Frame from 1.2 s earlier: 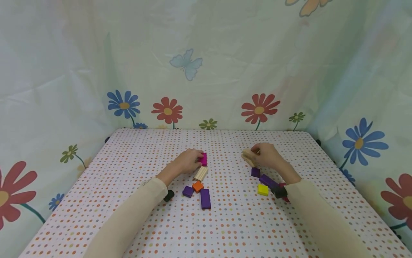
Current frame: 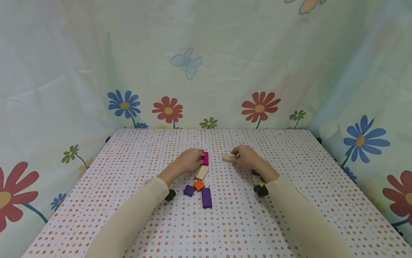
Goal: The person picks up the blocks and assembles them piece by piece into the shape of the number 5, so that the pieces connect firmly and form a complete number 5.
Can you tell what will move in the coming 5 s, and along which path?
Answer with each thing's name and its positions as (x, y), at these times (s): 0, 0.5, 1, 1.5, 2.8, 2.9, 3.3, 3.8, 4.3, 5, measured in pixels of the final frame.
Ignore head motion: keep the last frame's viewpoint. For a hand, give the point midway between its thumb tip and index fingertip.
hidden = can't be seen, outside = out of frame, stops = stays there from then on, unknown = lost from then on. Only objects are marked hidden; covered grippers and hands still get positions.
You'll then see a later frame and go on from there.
plain wooden block: (230, 158) (230, 158) (227, 157) (223, 156) stops
left hand: (214, 158) (213, 159) (215, 159) (217, 158) (218, 159) (218, 159) (214, 159) (213, 163) (215, 173) (210, 177)
right hand: (241, 158) (243, 159) (240, 157) (236, 155) (233, 154) (233, 153) (241, 149) (251, 151) (256, 154) (259, 161)

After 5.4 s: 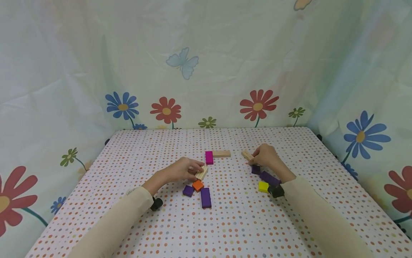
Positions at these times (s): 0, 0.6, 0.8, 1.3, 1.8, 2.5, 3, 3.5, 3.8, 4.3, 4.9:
plain wooden block: (249, 157) (249, 157) (249, 157) (249, 156) (243, 156) (233, 167) (232, 171) stops
left hand: (209, 176) (209, 176) (210, 176) (210, 175) (212, 174) (217, 176) stops
right hand: (260, 161) (260, 161) (261, 160) (260, 159) (255, 160) (246, 170) stops

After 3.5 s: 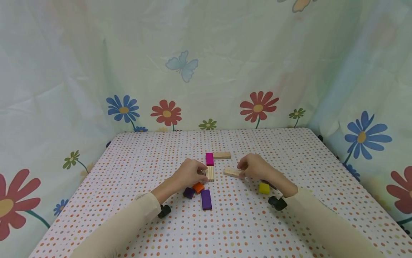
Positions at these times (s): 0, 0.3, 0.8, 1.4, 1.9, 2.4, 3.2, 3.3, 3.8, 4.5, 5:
right hand: (248, 173) (248, 174) (247, 174) (245, 174) (241, 173) (241, 172) (244, 172) (244, 171) (243, 171) (242, 170) (247, 164)

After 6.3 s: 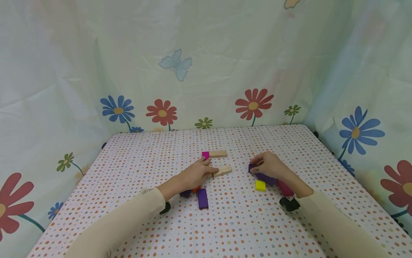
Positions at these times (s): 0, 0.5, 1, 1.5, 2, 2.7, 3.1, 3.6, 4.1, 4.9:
small dark purple square block: (252, 168) (252, 168) (248, 166) (244, 163) (239, 159) (235, 154) (235, 155) (231, 153) stops
right hand: (260, 168) (259, 168) (255, 166) (250, 163) (246, 158) (244, 152) (246, 153) (243, 152) (242, 152) (247, 152)

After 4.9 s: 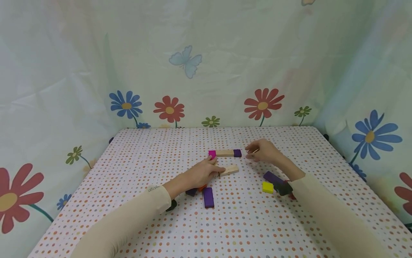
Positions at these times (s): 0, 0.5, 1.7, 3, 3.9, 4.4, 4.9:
yellow square block: (268, 187) (268, 187) (267, 187) (254, 178) (246, 170) stops
right hand: (255, 153) (262, 169) (277, 188) (264, 180) (255, 171) stops

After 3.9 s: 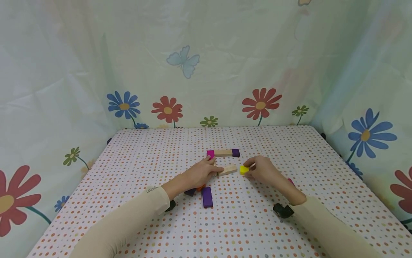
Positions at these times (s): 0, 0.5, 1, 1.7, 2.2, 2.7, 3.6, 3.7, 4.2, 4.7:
long purple block: (271, 179) (271, 179) (271, 179) (271, 179) (271, 179) (271, 179) (273, 179) (272, 179) (266, 180) (260, 181)
right hand: (254, 171) (257, 171) (256, 170) (254, 168) (253, 168) (260, 166) (282, 176) (281, 176) (275, 177) (268, 179)

